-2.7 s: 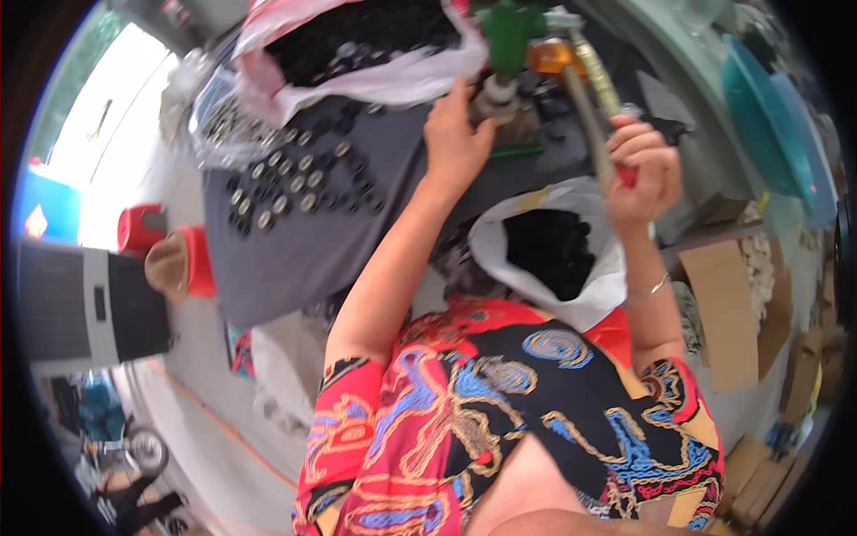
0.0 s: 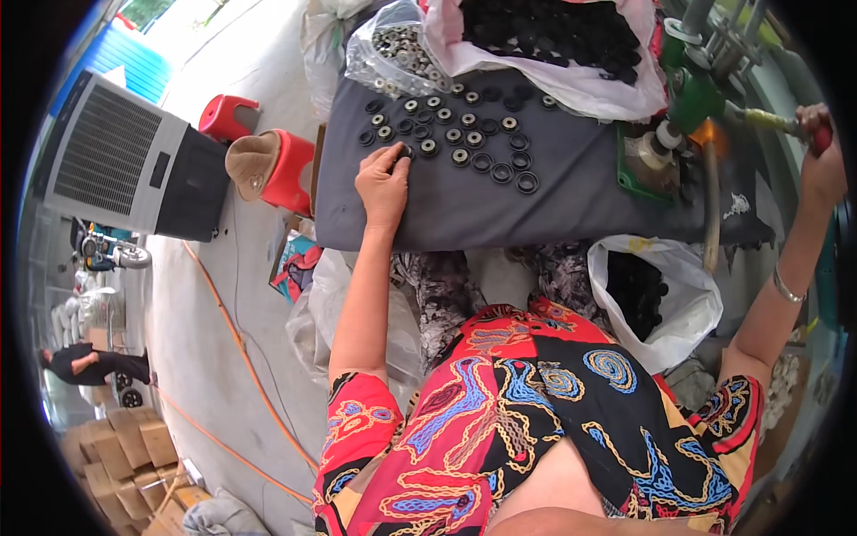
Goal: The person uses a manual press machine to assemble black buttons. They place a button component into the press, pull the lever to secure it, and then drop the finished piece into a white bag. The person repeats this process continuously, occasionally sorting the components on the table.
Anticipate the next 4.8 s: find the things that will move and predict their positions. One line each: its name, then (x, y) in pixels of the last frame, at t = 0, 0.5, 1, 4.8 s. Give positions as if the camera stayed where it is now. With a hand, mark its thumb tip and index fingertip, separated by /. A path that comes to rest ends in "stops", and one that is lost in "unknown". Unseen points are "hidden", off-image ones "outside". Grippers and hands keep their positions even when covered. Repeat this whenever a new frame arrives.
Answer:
left hand: (404, 160)/(398, 145) (408, 157)/(403, 144) (407, 158)/(404, 143) (365, 176)/(361, 164)

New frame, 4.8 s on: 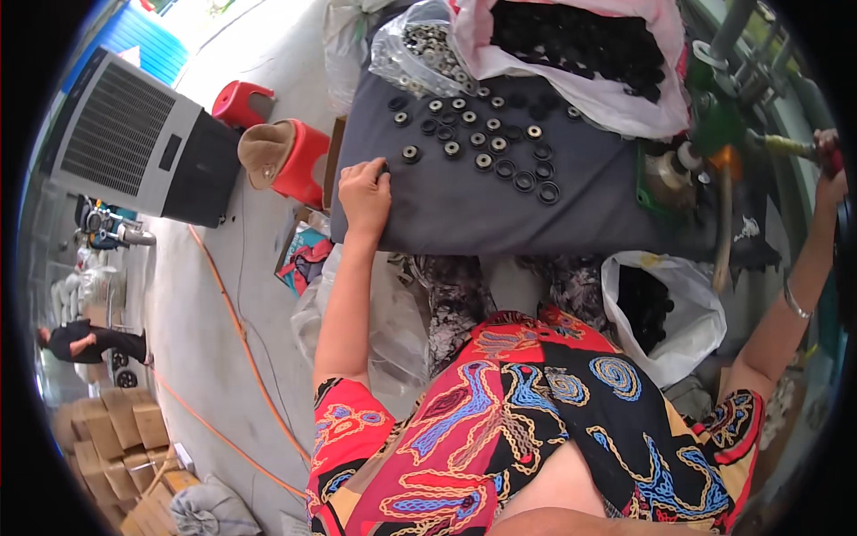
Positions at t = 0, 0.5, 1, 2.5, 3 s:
left hand: (386, 174)/(383, 161) (413, 160)/(411, 144) (425, 154)/(422, 138) (581, 159)/(588, 137) (522, 189)/(535, 180)

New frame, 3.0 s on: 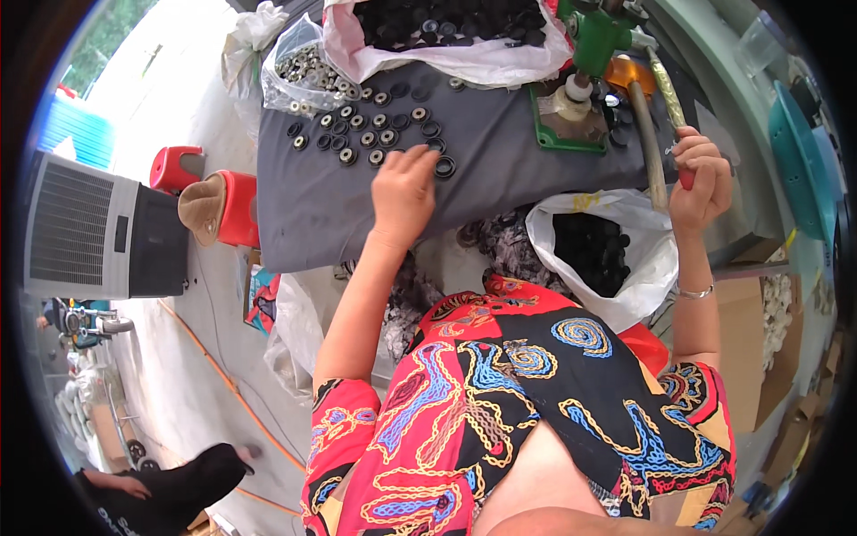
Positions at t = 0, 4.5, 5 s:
left hand: (427, 170)/(436, 158) (402, 163)/(396, 142) (400, 166)/(395, 145)

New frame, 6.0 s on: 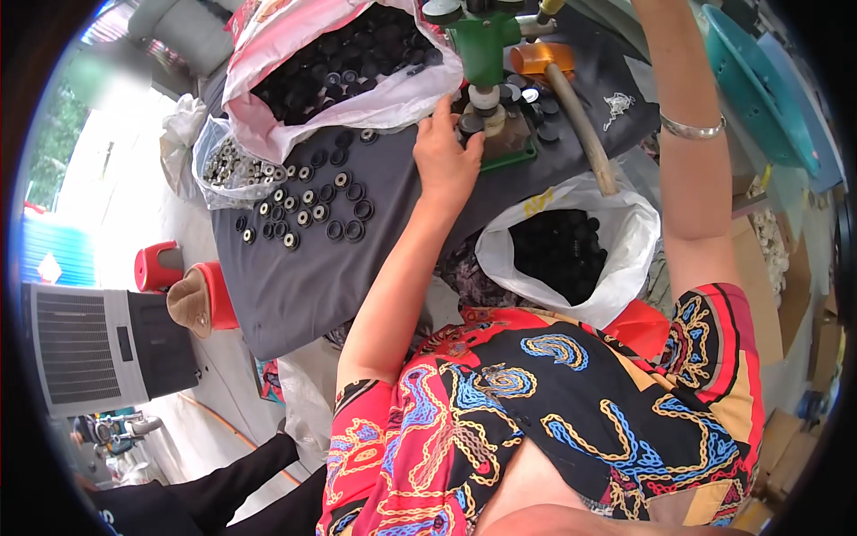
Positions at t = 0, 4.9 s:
left hand: (477, 134)/(447, 94) (310, 235)/(299, 225)

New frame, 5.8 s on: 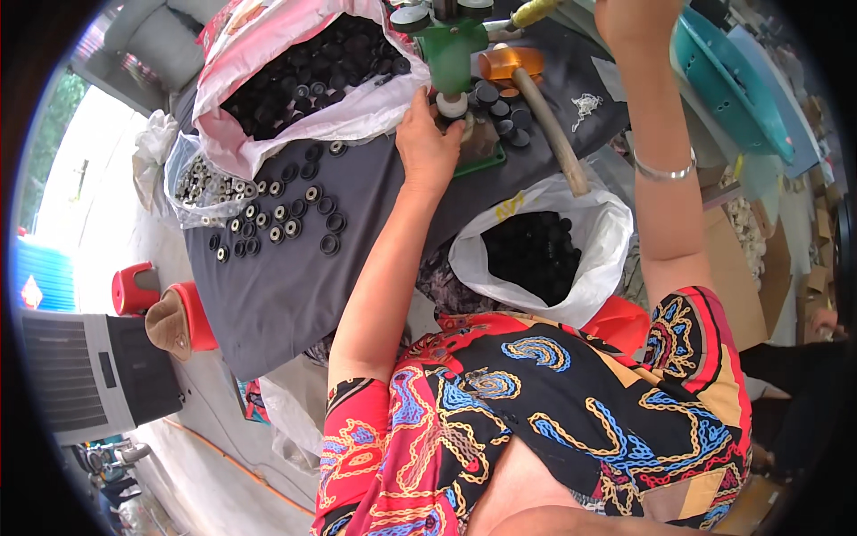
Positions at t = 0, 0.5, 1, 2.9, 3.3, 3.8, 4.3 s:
press lever with red grip: (533, 12) (548, 67) (551, 82) (552, 80) (552, 84) (546, 84) (545, 75)
left hand: (466, 125)/(433, 89) (434, 132)/(393, 91) (397, 211)/(295, 113) unknown
right hand: outside (597, 110)/(600, 123) (563, 146)/(552, 152) (579, 145)/(567, 159) (579, 148)/(565, 162) (570, 153)/(560, 162) (568, 151)/(556, 164)

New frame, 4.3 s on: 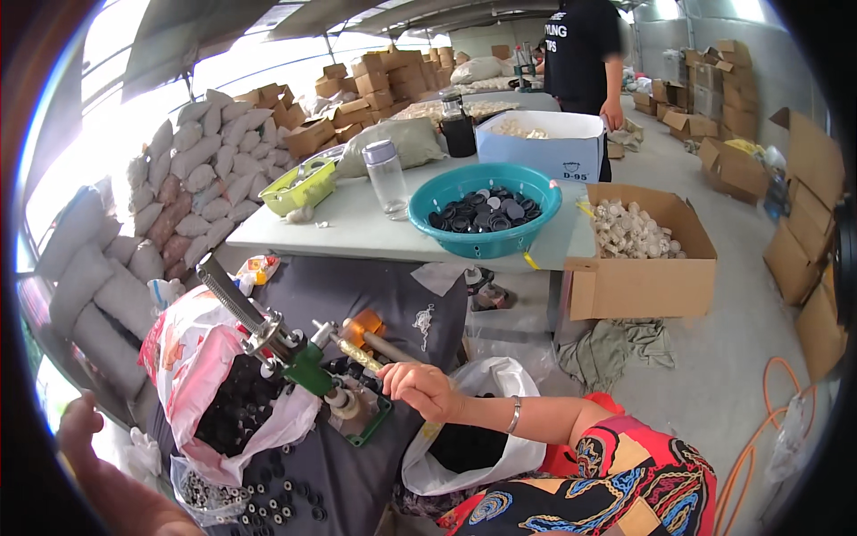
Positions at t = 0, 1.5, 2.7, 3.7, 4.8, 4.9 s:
press lever with red grip: (359, 355) (319, 303) stops
right hand: (400, 390)/(402, 400) (278, 214)/(284, 231) (269, 238)/(279, 261) stops

